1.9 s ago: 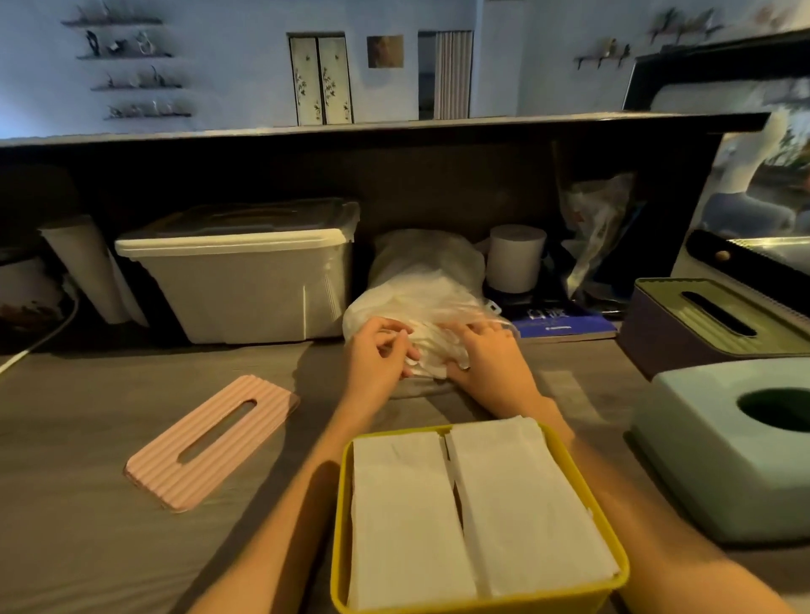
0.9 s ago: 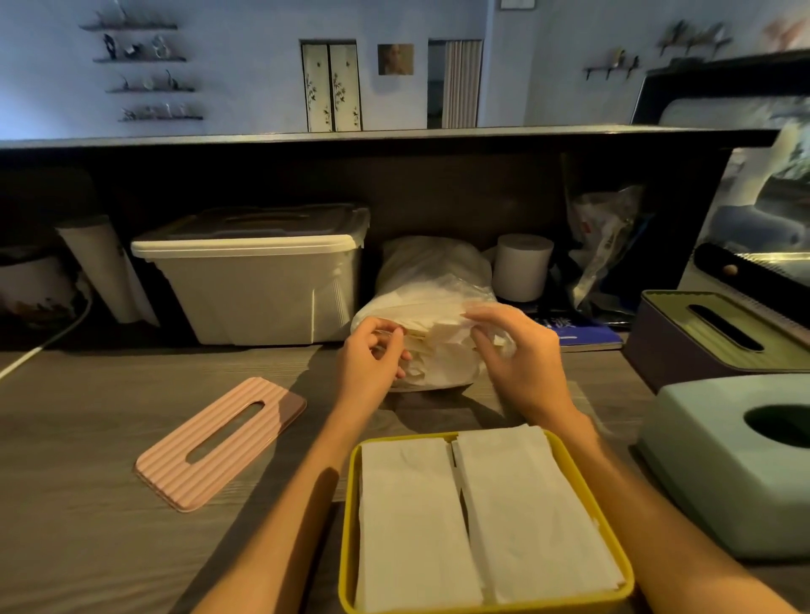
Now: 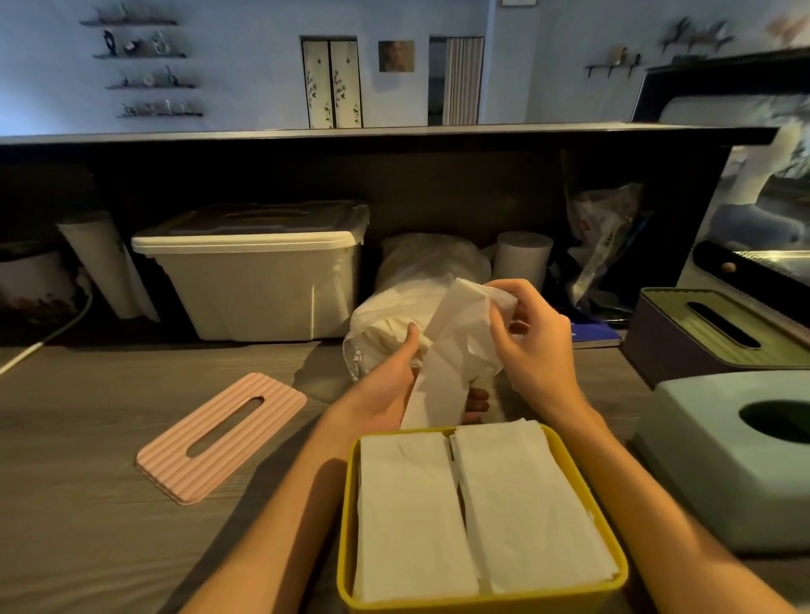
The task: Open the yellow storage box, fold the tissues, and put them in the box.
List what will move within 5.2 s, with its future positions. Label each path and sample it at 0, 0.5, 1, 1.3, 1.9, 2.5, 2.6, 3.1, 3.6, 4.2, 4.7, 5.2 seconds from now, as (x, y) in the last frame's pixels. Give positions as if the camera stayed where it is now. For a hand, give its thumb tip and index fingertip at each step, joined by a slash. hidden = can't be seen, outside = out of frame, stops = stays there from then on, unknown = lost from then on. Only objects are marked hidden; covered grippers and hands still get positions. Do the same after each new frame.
stack of white tissues: (453, 348) (422, 370) (436, 353) (440, 347) (438, 348) (431, 352) (431, 352) (437, 348) (434, 369) (433, 361) (438, 368) (432, 370)
left hand: (415, 326)/(460, 367) (420, 344)/(426, 340) (423, 312)/(430, 315) (410, 311)/(442, 321) (389, 305)/(446, 323) (425, 330)/(428, 329) (420, 329)/(425, 329) (403, 309)/(423, 310) (431, 341)/(444, 343) (436, 337)/(423, 322) (421, 339)/(440, 348) (409, 328)/(451, 351)
right hand: (482, 307)/(486, 287) (427, 369)/(423, 354) (446, 341)/(446, 314) (444, 333)/(454, 291) (456, 324)/(458, 303) (510, 290)/(511, 274) (502, 292)/(496, 280) (451, 333)/(456, 337) (461, 320)/(468, 314) (457, 337)/(458, 319) (450, 339)/(451, 331) (460, 343)/(450, 330)

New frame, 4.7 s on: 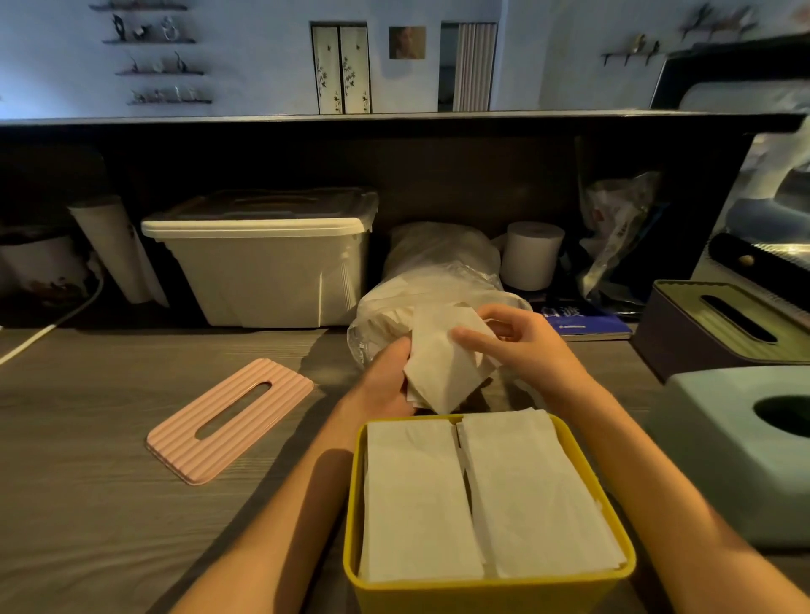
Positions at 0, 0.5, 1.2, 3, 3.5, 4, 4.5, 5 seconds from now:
stack of white tissues: (445, 357) (440, 359) (417, 360) (417, 342) (397, 346) (446, 362) (428, 359) (447, 362)
left hand: (429, 327)/(448, 337) (417, 316)/(459, 340) (444, 327)/(454, 337) unknown
right hand: (458, 328)/(460, 320) (468, 332)/(459, 319) (457, 326)/(460, 310) (440, 342)/(441, 339) (479, 326)/(478, 305) (461, 320)/(466, 312) (516, 288)/(512, 275) (466, 315)/(458, 309)

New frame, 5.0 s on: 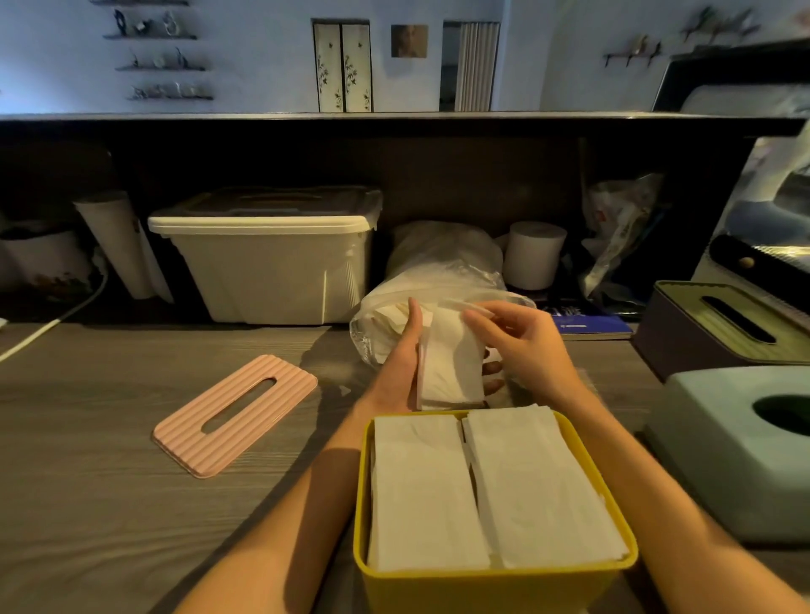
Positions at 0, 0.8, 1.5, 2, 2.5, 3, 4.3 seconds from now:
stack of white tissues: (451, 360) (449, 363) (392, 345) (393, 343) (387, 340) (411, 355) (445, 358)
left hand: (421, 304)/(471, 333) (426, 305)/(470, 336) (408, 309)/(417, 318) (404, 306)/(417, 315) (397, 303)/(401, 302) (416, 310)/(433, 332) (443, 340)/(445, 329)
right hand: (470, 313)/(462, 307) (457, 322)/(448, 318) (436, 353)/(450, 323) (462, 347)/(445, 316) (490, 303)/(480, 291) (497, 285)/(488, 289) (513, 291)/(512, 281)

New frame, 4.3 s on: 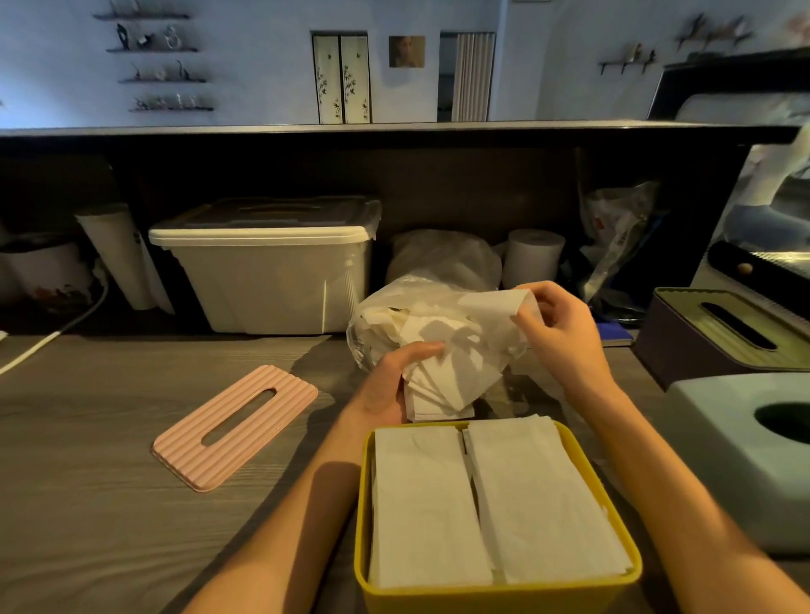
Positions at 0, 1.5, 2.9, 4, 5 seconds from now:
left hand: (443, 350)/(445, 338) (454, 368)/(468, 349) (436, 332)/(472, 346) (438, 334)/(469, 342) (449, 347)/(463, 339)
right hand: (513, 300)/(511, 290) (479, 344)/(500, 311) (508, 300)/(508, 284) (463, 341)/(474, 330) (444, 292)/(430, 290)

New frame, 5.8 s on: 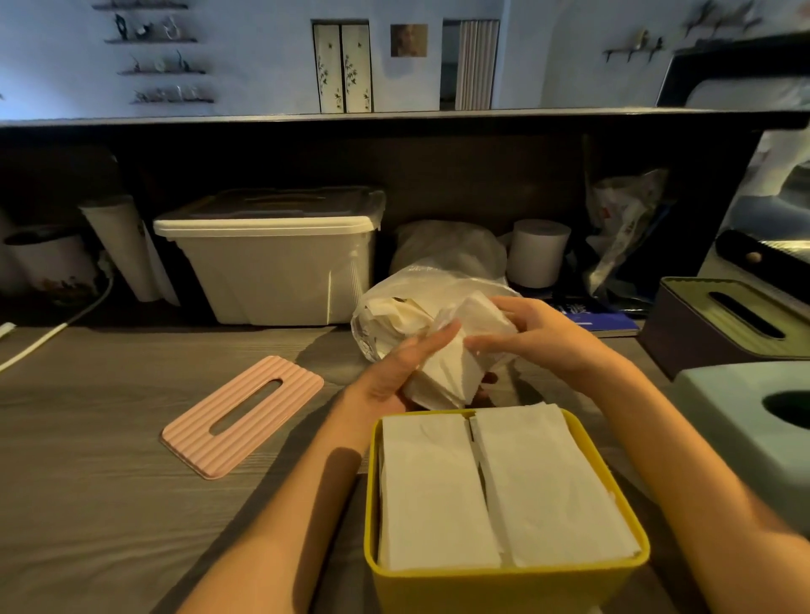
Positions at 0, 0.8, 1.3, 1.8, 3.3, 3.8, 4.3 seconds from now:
stack of white tissues: (453, 354) (470, 362) (466, 363) (463, 361) (464, 351) (461, 361) (461, 358)
left hand: (460, 329)/(461, 338) (465, 331)/(459, 329) (449, 326)/(446, 327) (491, 359)/(456, 333) (448, 318)/(494, 343) unknown
right hand: (466, 339)/(464, 311) (477, 375)/(492, 313) (486, 380)/(477, 312) (473, 376)/(477, 319) (508, 249)/(495, 245) (472, 311)/(473, 291) (473, 343)/(467, 303)

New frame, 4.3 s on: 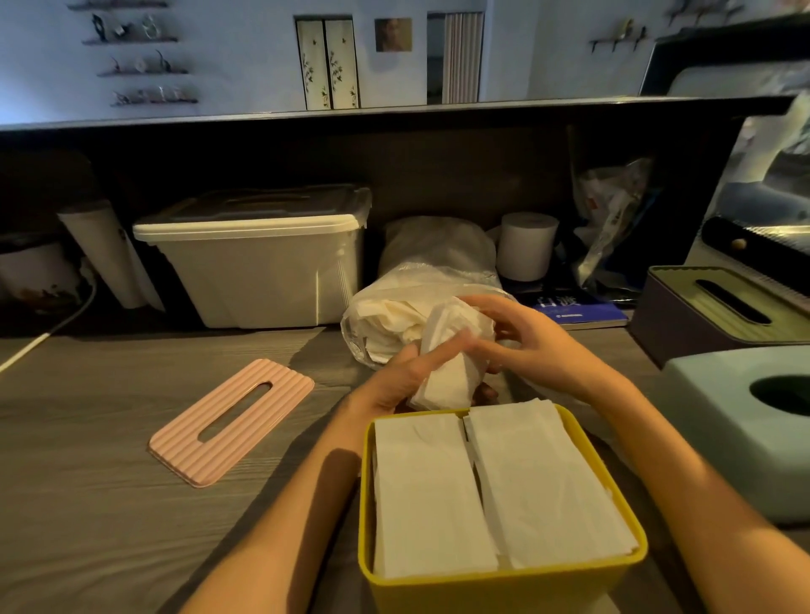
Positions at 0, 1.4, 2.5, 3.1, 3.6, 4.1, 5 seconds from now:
stack of white tissues: (451, 354) (452, 361) (362, 353) (333, 363) (381, 372) (387, 353) (311, 447)
stack of white tissues: hidden hidden (452, 285) (454, 240) (433, 298) (445, 297) (457, 418)
left hand: (474, 340)/(468, 333) (460, 367)/(450, 332) (371, 328)/(379, 324) (347, 315)/(350, 325) (390, 319)/(404, 315) (364, 274)/(412, 290) (365, 411)/(368, 401)
right hand: (462, 339)/(455, 299) (468, 349)/(470, 320) (464, 270)/(456, 248) (476, 209)/(485, 185) (439, 272)/(436, 261) (449, 264)/(452, 258) (448, 383)/(445, 359)

